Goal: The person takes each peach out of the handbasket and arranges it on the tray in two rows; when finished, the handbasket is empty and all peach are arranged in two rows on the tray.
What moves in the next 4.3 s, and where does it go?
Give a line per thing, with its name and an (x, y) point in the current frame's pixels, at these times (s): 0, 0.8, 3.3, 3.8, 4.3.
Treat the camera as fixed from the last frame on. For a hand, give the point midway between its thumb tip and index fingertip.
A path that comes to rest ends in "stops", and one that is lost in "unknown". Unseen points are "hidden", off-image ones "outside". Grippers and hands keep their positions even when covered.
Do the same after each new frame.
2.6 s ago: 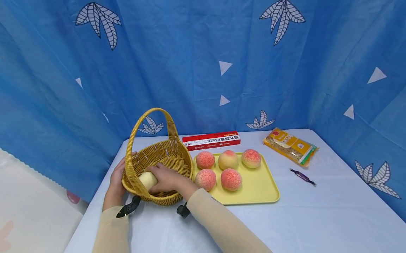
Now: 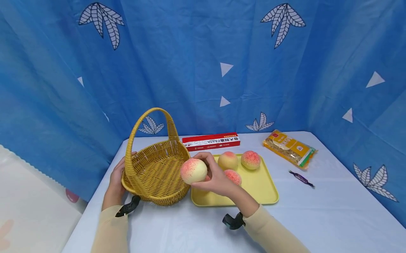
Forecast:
pale yellow and pink peach: (193, 171) (225, 165) (258, 180) stops
right hand: (192, 172) (222, 164) (255, 175) (253, 177) (256, 171)

